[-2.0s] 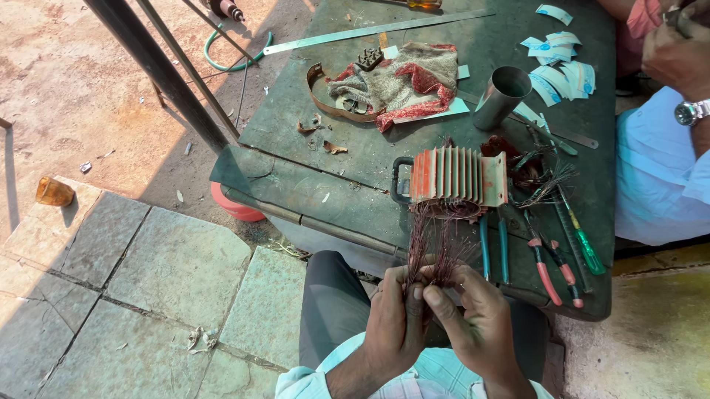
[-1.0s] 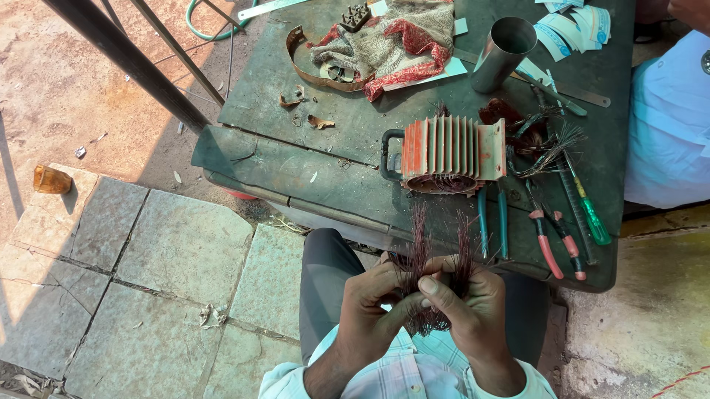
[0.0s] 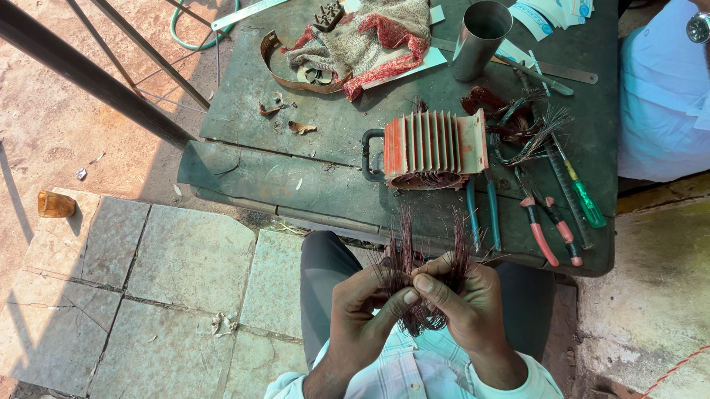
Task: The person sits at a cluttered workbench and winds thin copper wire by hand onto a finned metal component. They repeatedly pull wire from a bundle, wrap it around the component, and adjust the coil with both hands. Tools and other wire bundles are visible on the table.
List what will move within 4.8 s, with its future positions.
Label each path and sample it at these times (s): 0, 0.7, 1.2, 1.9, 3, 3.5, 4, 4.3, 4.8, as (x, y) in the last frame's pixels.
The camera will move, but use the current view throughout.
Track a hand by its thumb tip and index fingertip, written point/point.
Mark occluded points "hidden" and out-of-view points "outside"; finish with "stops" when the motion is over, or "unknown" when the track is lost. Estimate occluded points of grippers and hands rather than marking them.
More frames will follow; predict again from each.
left hand: (414, 295)/(417, 277) (411, 295)/(411, 285) (411, 297)/(411, 284) (406, 294)/(406, 276) (404, 296)/(404, 279) (406, 292)/(405, 278) (393, 285)/(398, 276) (387, 281)/(393, 274) (398, 288)/(401, 272)
right hand: (425, 278)/(422, 275) (433, 269)/(427, 264) (441, 268)/(423, 258) (448, 266)/(430, 266) (453, 267)/(434, 270) (415, 278)/(414, 273) (422, 271)/(418, 268) (444, 264)/(431, 269) (417, 272)/(413, 268)

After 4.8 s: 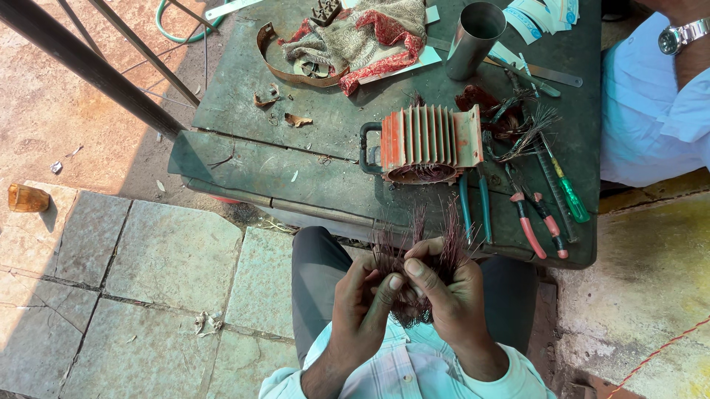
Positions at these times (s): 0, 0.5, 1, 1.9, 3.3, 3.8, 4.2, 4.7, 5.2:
bundle of dark copper wire: (414, 297) (415, 298) (413, 297) (412, 298) (365, 224) (373, 219) (380, 231) (426, 293) (423, 297)
left hand: (397, 279)/(400, 263) (396, 278)/(399, 264) (399, 280)/(397, 265) (394, 278)/(398, 268) (370, 263)/(365, 239) (378, 256)/(370, 231) (381, 265)/(379, 250) (402, 265)/(403, 258) (396, 268)/(402, 264)
right hand: (415, 263)/(411, 259) (436, 263)/(428, 265) (408, 273)/(406, 267) (413, 268)/(406, 252) unknown

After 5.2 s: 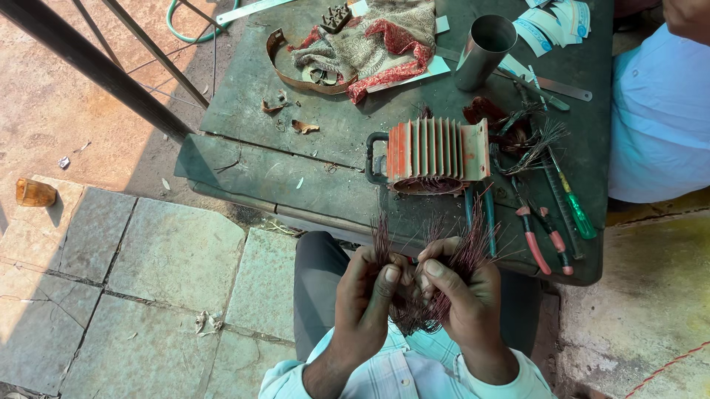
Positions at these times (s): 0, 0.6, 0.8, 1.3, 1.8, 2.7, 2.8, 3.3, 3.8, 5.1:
bundle of dark copper wire: (419, 299) (421, 296) (425, 296) (421, 294) (426, 295) (451, 256) (454, 260) (424, 305) (433, 303) (433, 301)
left hand: (393, 270)/(399, 265) (394, 269)/(400, 263) (402, 272)/(406, 264) (395, 271)/(401, 265) (400, 272)/(405, 266) (410, 270)/(405, 265) (413, 272)/(408, 265) (406, 283)/(403, 278) (408, 284)/(405, 278) (414, 290)/(413, 278)
right hand: (433, 264)/(426, 258) (446, 258)/(434, 254) (433, 262)/(423, 249) (425, 265)/(419, 262) (442, 254)/(428, 254) (445, 237)/(447, 238) (445, 242)/(447, 244) (426, 273)/(422, 267) (453, 262)/(444, 279) (427, 276)/(422, 271)

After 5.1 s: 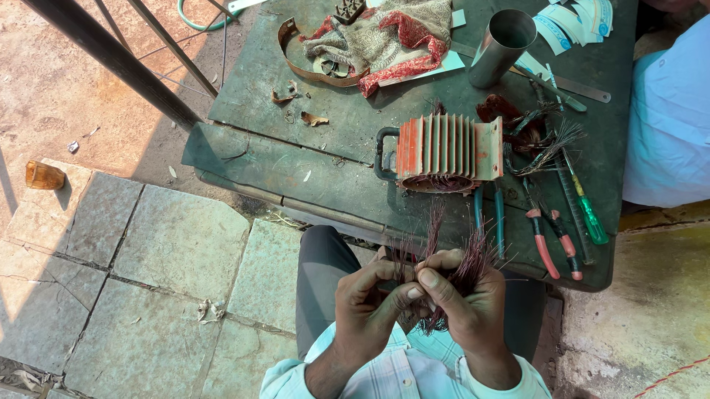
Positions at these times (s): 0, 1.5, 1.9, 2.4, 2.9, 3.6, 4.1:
left hand: (416, 289)/(416, 278) (412, 284)/(417, 277) (411, 281)/(413, 276) (414, 287)/(413, 278) (417, 290)/(416, 280) (404, 278)/(416, 273) (408, 278)/(416, 269)
right hand: (429, 275)/(425, 270) (432, 273)/(426, 270) (438, 266)/(434, 279) (432, 268)/(426, 271) (427, 270)/(425, 262) (445, 268)/(434, 269) (460, 260)/(441, 259)

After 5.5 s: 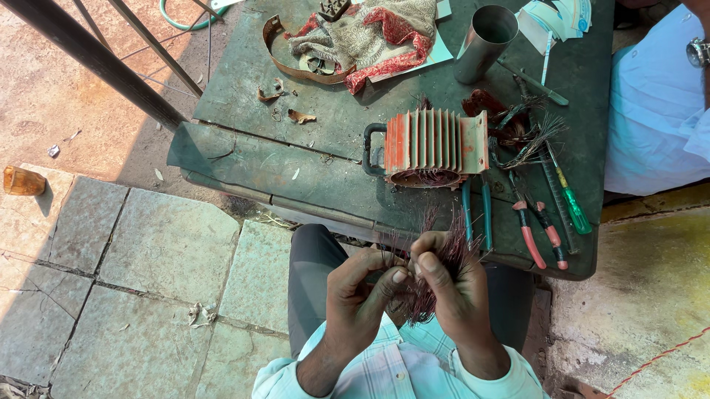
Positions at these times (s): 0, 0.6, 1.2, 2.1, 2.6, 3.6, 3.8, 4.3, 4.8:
left hand: (401, 275)/(401, 264) (402, 279)/(399, 266) (403, 282)/(400, 268) (401, 279)/(397, 269) (400, 279)/(399, 270) (399, 278)/(396, 268) (404, 282)/(399, 269) (411, 287)/(407, 270) (415, 291)/(410, 276)
right hand: (425, 258)/(416, 252) (418, 262)/(409, 254) (434, 256)/(417, 256) (417, 266)/(416, 258) (442, 257)/(427, 259) (435, 257)/(426, 255) (425, 258)/(414, 249) (435, 259)/(423, 260) (409, 270)/(402, 263)

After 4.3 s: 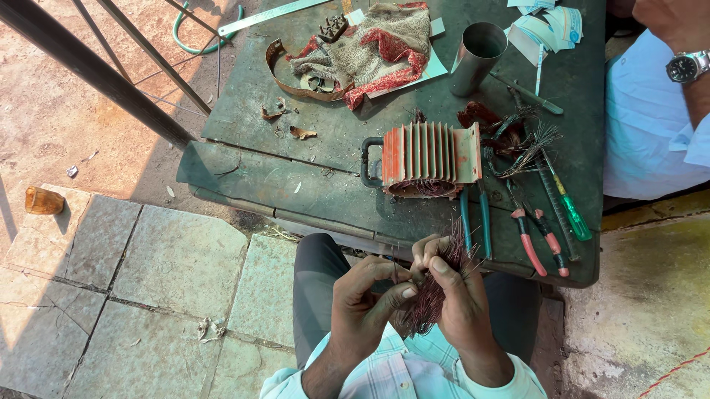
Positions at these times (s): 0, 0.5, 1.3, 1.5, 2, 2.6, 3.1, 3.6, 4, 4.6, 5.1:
bundle of dark copper wire: (427, 298) (429, 297) (432, 295) (431, 293) (436, 292) (419, 315) (422, 306) (409, 291) (411, 305) (412, 292) (261, 188)
left hand: (412, 291)/(408, 275) (417, 296)/(411, 281) (399, 280)/(402, 275) (402, 281)/(402, 276) (413, 292)/(396, 276) (382, 285)/(404, 284) (394, 289)/(405, 301) (417, 338)/(423, 316) (425, 355)/(432, 319) (429, 326)/(421, 309) (275, 210)/(258, 192)
right hand: (435, 262)/(423, 265) (410, 275)/(404, 268) (419, 266)/(414, 263) (418, 266)/(413, 262) (440, 255)/(426, 254) (478, 301)/(450, 313) (448, 248)/(420, 253) (400, 303)/(379, 275) (385, 305)/(388, 301) (406, 274)/(394, 271) (411, 299)/(407, 247)

